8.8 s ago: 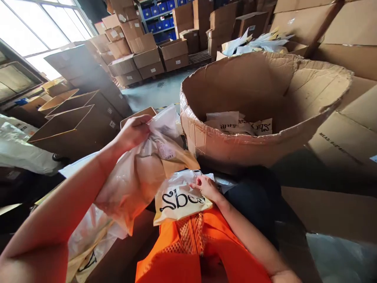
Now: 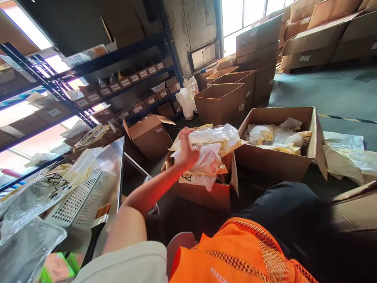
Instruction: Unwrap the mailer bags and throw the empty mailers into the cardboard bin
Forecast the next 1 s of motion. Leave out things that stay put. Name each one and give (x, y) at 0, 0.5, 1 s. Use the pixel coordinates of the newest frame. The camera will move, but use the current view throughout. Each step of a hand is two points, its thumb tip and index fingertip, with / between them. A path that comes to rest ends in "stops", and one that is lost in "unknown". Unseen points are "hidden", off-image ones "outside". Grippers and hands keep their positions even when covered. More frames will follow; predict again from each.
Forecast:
translucent white and yellow plastic bag: (203, 160) (195, 160) hidden
left hand: (196, 144)/(190, 133) (303, 255)/(312, 236) outside

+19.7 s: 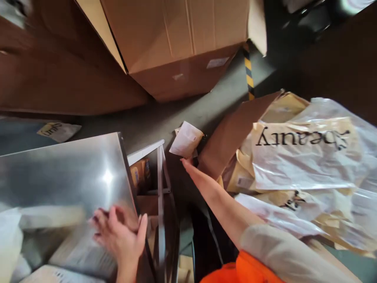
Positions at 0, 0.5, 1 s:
white and yellow packet with barcode label: (187, 140) (187, 140) (186, 130)

